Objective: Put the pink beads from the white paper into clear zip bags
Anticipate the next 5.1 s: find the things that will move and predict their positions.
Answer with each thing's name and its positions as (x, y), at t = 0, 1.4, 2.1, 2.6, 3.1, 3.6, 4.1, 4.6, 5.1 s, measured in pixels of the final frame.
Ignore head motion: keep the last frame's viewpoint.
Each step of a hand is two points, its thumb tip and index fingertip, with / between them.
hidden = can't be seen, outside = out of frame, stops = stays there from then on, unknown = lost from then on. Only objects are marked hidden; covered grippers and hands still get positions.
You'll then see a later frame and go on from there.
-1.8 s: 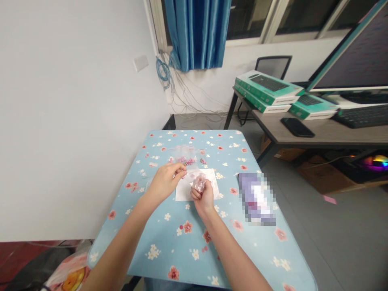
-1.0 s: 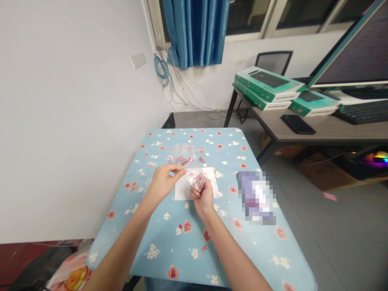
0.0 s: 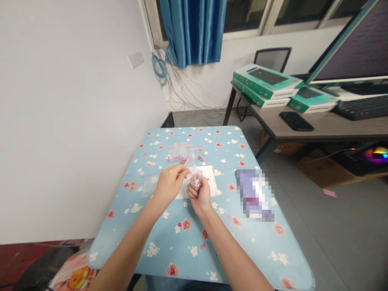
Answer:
clear zip bag: (192, 175) (183, 160) (175, 162) (156, 185) (159, 185) (145, 186) stops
pink beads: (197, 181) (196, 178) (195, 180) (195, 176) (189, 176) (190, 175) (189, 175) (189, 174) hidden
left hand: (187, 172)/(188, 176) (180, 168)/(177, 170) (172, 169)/(169, 168) (149, 186)/(134, 181) (166, 191)/(165, 180) (170, 179)/(168, 168) (174, 180)/(174, 172) (173, 178)/(174, 174) (173, 164)/(172, 158)
right hand: (196, 176)/(197, 183) (187, 177)/(191, 183) (191, 171)/(191, 184) (203, 167)/(202, 177) (192, 170)/(196, 180) (191, 170)/(194, 173) (190, 170)/(193, 174) (192, 167)/(195, 174) (180, 162)/(181, 160)

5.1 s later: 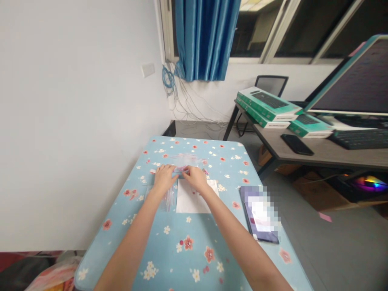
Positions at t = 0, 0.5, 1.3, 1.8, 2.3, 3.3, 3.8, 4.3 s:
clear zip bag: (179, 169) (179, 170) (199, 177) (194, 188) (194, 188) (197, 193) (197, 200) (199, 200)
left hand: (176, 174)/(175, 168) (176, 172)/(176, 173) (193, 189)/(196, 186) (189, 183)/(191, 182) (190, 185)/(192, 186) (192, 191)/(192, 190) (209, 222)/(202, 190) (200, 211)/(199, 192)
right hand: (184, 173)/(184, 171) (182, 174)/(181, 172) (205, 175)/(204, 176) (200, 184)/(199, 185) (202, 183)/(203, 192) (203, 193)/(208, 200) (203, 199)/(209, 205) (207, 197)/(213, 203)

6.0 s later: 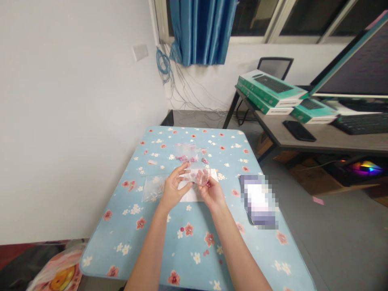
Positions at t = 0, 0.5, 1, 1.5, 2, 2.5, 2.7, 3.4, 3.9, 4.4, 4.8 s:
clear zip bag: (196, 175) (196, 176) (192, 173) (185, 172) (180, 170) (177, 172) (176, 173) (176, 172) (173, 173) (157, 187) (162, 187)
left hand: (193, 183)/(188, 164) (192, 180)/(191, 168) (182, 174)/(179, 167) (175, 173)/(171, 167) (171, 172)/(167, 167) (168, 173)/(164, 167) (168, 173)/(164, 167) (169, 173)/(165, 167) (164, 173)/(160, 168) (152, 185)/(147, 179) (169, 193)/(168, 179)

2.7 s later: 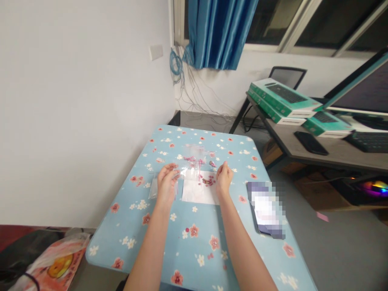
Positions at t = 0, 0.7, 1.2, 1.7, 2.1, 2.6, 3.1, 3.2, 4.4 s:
clear zip bag: (189, 172) (189, 172) (185, 172) (166, 184) (170, 185) (168, 185) (165, 186) stops
left hand: (178, 172)/(174, 166) (179, 172)/(175, 166) (174, 172)/(170, 166) (160, 182)/(156, 176) (176, 192)/(175, 178) (173, 193)/(172, 180) (176, 183)/(175, 175) (179, 179)/(180, 173) (211, 164)/(211, 163)
right hand: (226, 161)/(221, 173) (222, 162)/(217, 172) (222, 162)/(215, 171) (223, 162)/(215, 171) (224, 162)/(215, 171) (227, 161)/(217, 170) (235, 162)/(226, 168) (238, 163)/(229, 168) (225, 162)/(224, 158)

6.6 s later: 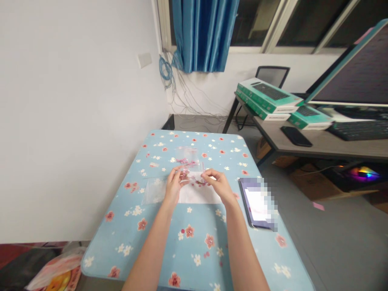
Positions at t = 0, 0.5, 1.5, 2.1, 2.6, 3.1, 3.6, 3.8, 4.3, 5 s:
clear zip bag: (192, 172) (190, 174) (190, 176) (190, 177) (190, 178) (190, 179) (190, 179) (190, 179) (191, 177) (195, 182)
left hand: (182, 169)/(182, 167) (193, 176)/(188, 174) (195, 178)/(193, 178) (194, 179)/(191, 179) (193, 179)/(193, 179) (193, 180)/(194, 181) (193, 181)/(194, 182) (193, 180)/(194, 181) (193, 180)/(193, 178) (198, 187)/(192, 174)
right hand: (202, 175)/(203, 179) (199, 176)/(199, 179) (196, 180)/(197, 183) (195, 182)/(194, 182) (196, 179)/(195, 181) (197, 180)/(195, 183) (198, 180)/(197, 184) (198, 180)/(197, 184) (198, 178)/(196, 181) (207, 178)/(207, 184)

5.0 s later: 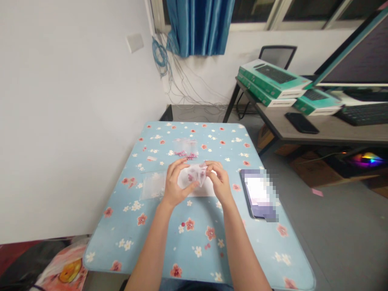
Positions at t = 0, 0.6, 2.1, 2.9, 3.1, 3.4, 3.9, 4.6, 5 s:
clear zip bag: (194, 175) (194, 177) (194, 172) (192, 171) (192, 171) (192, 171) (189, 171) (188, 173) (180, 164)
left hand: (197, 181)/(190, 167) (196, 182)/(193, 166) (185, 171)/(182, 167) (185, 170)/(180, 164) (185, 170)/(180, 164) (184, 170)/(180, 165) (181, 169)/(176, 164) (178, 167)/(173, 163) (168, 163)/(162, 161)
right hand: (206, 171)/(206, 177) (205, 171)/(205, 176) (202, 174)/(206, 173) (201, 168)/(198, 164) (200, 169)/(197, 163) (200, 171)/(198, 165) (195, 169)/(195, 169) (195, 170)/(197, 171) (211, 163)/(212, 175)

